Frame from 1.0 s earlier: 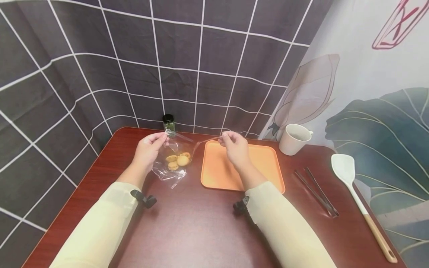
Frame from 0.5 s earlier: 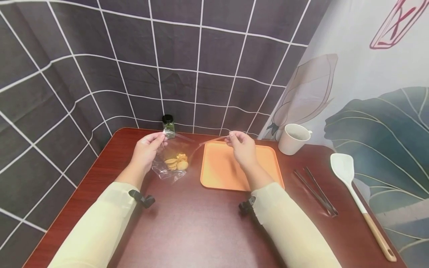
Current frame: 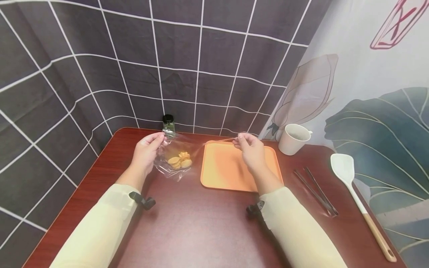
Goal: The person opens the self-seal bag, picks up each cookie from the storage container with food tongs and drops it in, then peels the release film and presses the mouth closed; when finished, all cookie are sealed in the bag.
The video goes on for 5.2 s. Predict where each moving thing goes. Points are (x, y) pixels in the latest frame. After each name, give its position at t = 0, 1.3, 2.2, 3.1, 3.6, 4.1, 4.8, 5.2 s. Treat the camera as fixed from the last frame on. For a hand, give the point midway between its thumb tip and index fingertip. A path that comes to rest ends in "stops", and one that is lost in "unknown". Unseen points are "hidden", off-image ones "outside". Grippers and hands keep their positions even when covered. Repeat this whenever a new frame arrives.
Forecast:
thin clear release film strip: (222, 140) (292, 166) (303, 175) stops
right hand: (241, 136) (312, 157) (327, 167) (335, 169) (312, 159) (261, 147) (212, 142) (200, 141)

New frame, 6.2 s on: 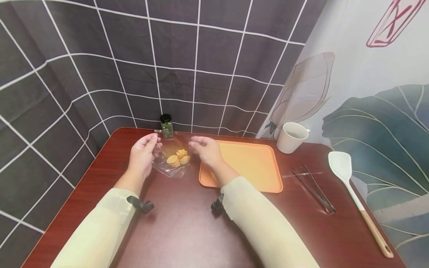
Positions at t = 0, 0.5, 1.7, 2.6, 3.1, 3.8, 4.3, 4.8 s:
clear self-seal bag of cookies: (174, 156) (175, 150) (183, 148) (180, 151) stops
right hand: (193, 141) (194, 131) (192, 126) (198, 128) (198, 130) (197, 135) stops

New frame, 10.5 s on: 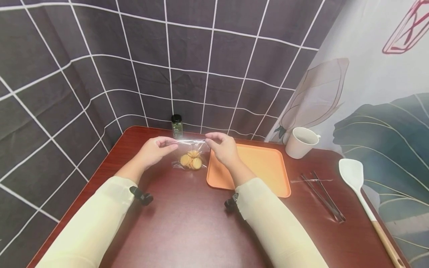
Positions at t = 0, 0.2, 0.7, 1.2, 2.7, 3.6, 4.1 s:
right hand: (208, 138) (208, 138) (208, 138) (201, 144) (204, 145) (198, 146) (204, 146)

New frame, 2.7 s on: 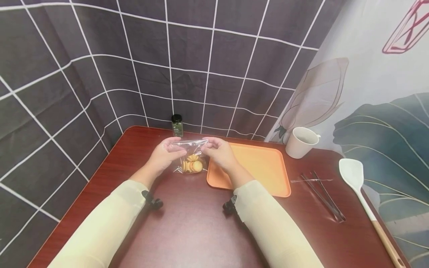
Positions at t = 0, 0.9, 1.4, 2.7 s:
right hand: (204, 145) (199, 146) (205, 145) (214, 145)

